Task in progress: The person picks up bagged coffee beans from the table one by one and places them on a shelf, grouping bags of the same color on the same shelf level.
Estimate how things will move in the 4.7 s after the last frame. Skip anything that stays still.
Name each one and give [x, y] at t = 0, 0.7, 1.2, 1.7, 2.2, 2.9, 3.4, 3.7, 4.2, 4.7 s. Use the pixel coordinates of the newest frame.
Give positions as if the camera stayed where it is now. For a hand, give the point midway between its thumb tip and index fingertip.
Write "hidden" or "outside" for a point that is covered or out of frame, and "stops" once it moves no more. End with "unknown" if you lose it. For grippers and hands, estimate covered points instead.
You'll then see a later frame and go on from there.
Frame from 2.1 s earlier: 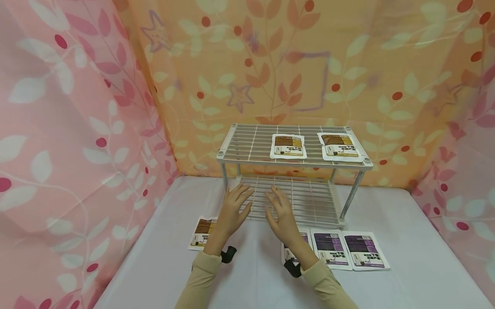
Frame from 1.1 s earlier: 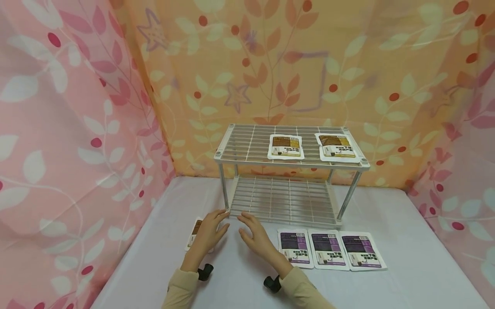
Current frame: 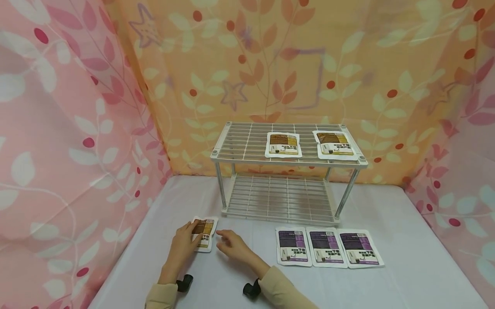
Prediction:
yellow-brown coffee bag: [203, 234] [203, 233] [205, 233] [209, 231] [217, 228] [226, 220] [231, 214] [232, 208] [234, 199] [236, 193]
left hand: [197, 229] [195, 234] [197, 236] [200, 235] [207, 234] [216, 226] [219, 221] [222, 216] [225, 208] [225, 204]
right hand: [215, 239] [210, 244] [212, 243] [216, 239] [225, 238] [234, 233] [238, 227] [240, 221] [243, 214] [245, 210]

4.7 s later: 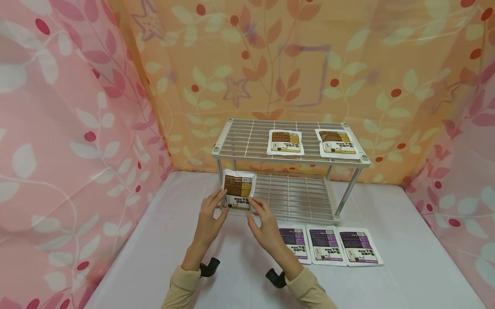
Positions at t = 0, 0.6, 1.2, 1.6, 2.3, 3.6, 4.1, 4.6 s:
yellow-brown coffee bag: [238, 191] [239, 180] [239, 168] [238, 161] [241, 150] [243, 141] stops
left hand: [226, 201] [228, 193] [228, 183] [228, 179] [231, 166] [239, 149] [241, 149] [249, 154]
right hand: [246, 207] [248, 199] [249, 188] [251, 182] [250, 166] [247, 155] [249, 154] [256, 159]

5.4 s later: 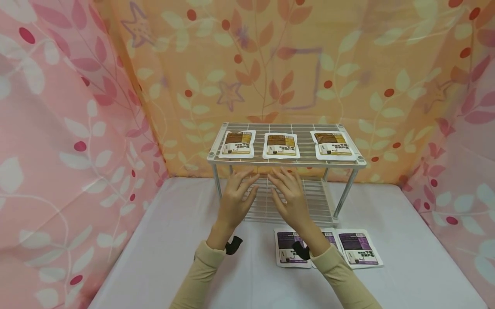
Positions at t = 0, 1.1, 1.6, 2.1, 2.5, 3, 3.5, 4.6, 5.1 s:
purple coffee bag: [292, 247] [292, 247] [292, 247] [292, 247] [292, 247] [292, 247] [292, 248] [281, 230] [273, 221]
left hand: [257, 182] [267, 205] [271, 219] [277, 230] [279, 238] [280, 242] [281, 242] [273, 232] [267, 227]
right hand: [269, 183] [290, 203] [296, 212] [301, 224] [303, 233] [302, 240] [299, 241] [288, 235] [279, 230]

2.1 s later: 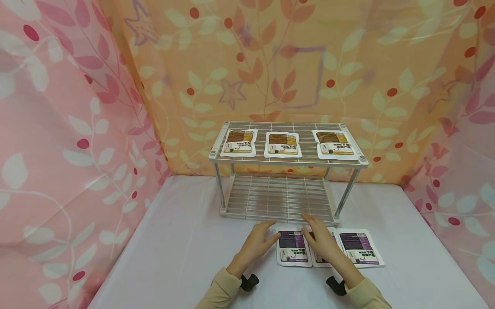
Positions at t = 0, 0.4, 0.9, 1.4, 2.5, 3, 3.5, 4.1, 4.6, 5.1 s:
purple coffee bag: [293, 246] [293, 246] [293, 246] [293, 247] [282, 229] [274, 220] [269, 214] [261, 205] [253, 201] [248, 200]
left hand: [278, 229] [280, 237] [281, 241] [282, 241] [274, 231] [268, 226] [262, 223] [252, 215] [244, 210] [240, 208]
right hand: [302, 223] [303, 232] [303, 239] [300, 240] [289, 234] [280, 229] [274, 224] [266, 216] [258, 212] [255, 212]

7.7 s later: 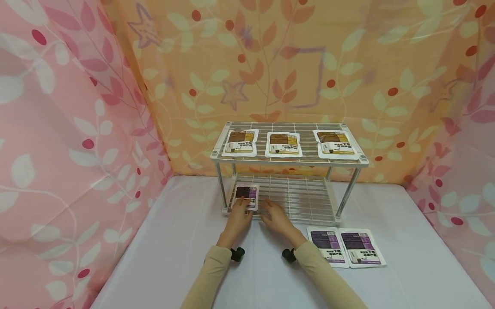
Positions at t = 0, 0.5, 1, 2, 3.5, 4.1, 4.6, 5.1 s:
purple coffee bag: [327, 246] [327, 246] [327, 246] [327, 246] [327, 246] [326, 247] [324, 247] [318, 241]
left hand: [250, 207] [259, 213] [271, 220] [294, 234] [310, 242] [314, 244] [313, 244] [310, 238]
right hand: [259, 211] [268, 213] [279, 217] [304, 226] [336, 233] [334, 235] [332, 236] [327, 235]

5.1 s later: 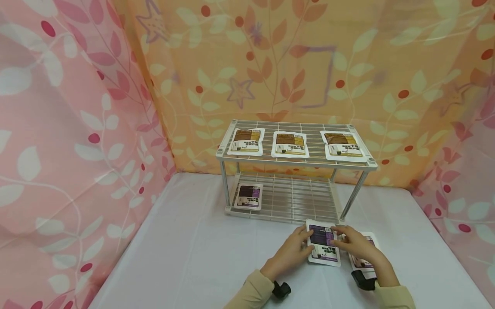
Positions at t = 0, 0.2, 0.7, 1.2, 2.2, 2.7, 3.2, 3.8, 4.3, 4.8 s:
purple coffee bag: [323, 243] [319, 240] [306, 231] [296, 223] [286, 208] [284, 202] stops
left hand: [314, 240] [311, 238] [300, 236] [289, 230] [276, 217] [276, 211] [276, 210] [277, 209] stops
right hand: [331, 237] [328, 236] [315, 229] [306, 225] [293, 219] [291, 213] stops

